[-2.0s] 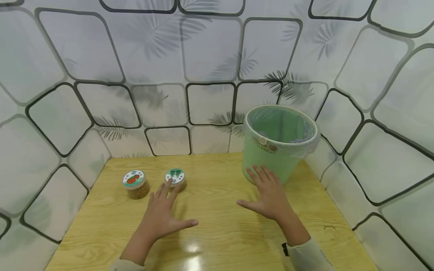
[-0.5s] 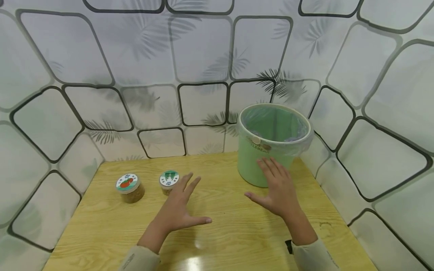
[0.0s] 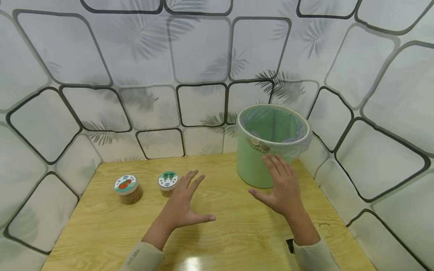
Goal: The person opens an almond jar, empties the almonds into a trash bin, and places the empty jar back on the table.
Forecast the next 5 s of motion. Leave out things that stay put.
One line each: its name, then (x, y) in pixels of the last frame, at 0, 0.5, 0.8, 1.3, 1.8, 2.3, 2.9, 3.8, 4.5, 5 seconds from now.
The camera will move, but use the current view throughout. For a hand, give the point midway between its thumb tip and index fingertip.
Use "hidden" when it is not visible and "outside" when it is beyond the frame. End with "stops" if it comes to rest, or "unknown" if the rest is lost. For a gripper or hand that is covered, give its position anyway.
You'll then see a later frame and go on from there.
left hand: (210, 195) (212, 193) (214, 190) (216, 178) (222, 166) (232, 158) (248, 148) (261, 144) (261, 135) (261, 135)
right hand: (257, 172) (265, 167) (270, 160) (276, 148) (277, 144) (277, 140) (276, 139) (271, 140) (273, 140) (276, 140)

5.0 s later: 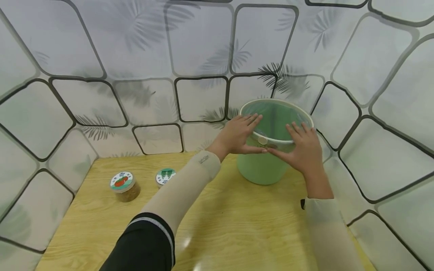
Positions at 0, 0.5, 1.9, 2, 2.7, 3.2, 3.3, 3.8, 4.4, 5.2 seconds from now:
green trash bin with plastic liner: (273, 141) (272, 142) (266, 143) (265, 144) (259, 148) (255, 153) (254, 154) (251, 159) (250, 163) (250, 163)
left hand: (263, 133) (263, 135) (258, 136) (257, 137) (252, 143) (248, 150) (248, 151) (246, 157) (244, 162) (244, 163)
right hand: (279, 138) (280, 141) (276, 139) (275, 139) (270, 144) (266, 151) (265, 152) (263, 157) (262, 162) (263, 162)

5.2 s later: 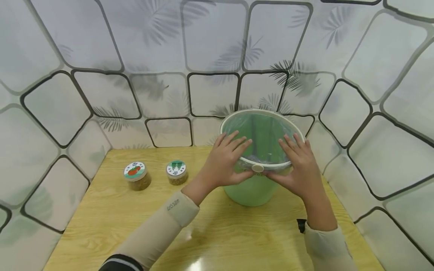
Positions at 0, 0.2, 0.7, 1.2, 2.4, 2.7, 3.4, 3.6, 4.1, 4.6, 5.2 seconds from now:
left hand: (254, 157) (250, 157) (227, 160) (211, 163) (187, 172) (184, 173) (181, 173) (181, 173) stops
right hand: (273, 156) (273, 155) (262, 159) (248, 164) (215, 186) (201, 198) (192, 202) (192, 198) (192, 191) (188, 189) (187, 182)

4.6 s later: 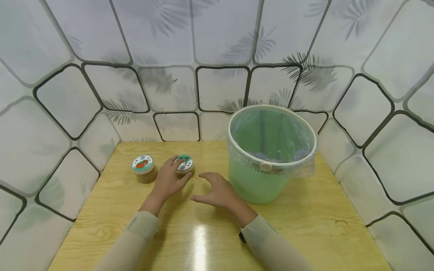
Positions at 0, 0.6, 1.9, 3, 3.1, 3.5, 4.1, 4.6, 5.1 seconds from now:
almond jar with green-and-white lid: (184, 167) (184, 167) (186, 167) (192, 168) (193, 169) (194, 168) (197, 169) (201, 172) (202, 175)
left hand: (187, 167) (190, 166) (189, 163) (195, 163) (196, 163) (197, 163) (201, 162) (204, 166) (205, 168)
right hand: (195, 185) (194, 178) (192, 177) (192, 172) (193, 170) (193, 170) (195, 171) (198, 175) (201, 178)

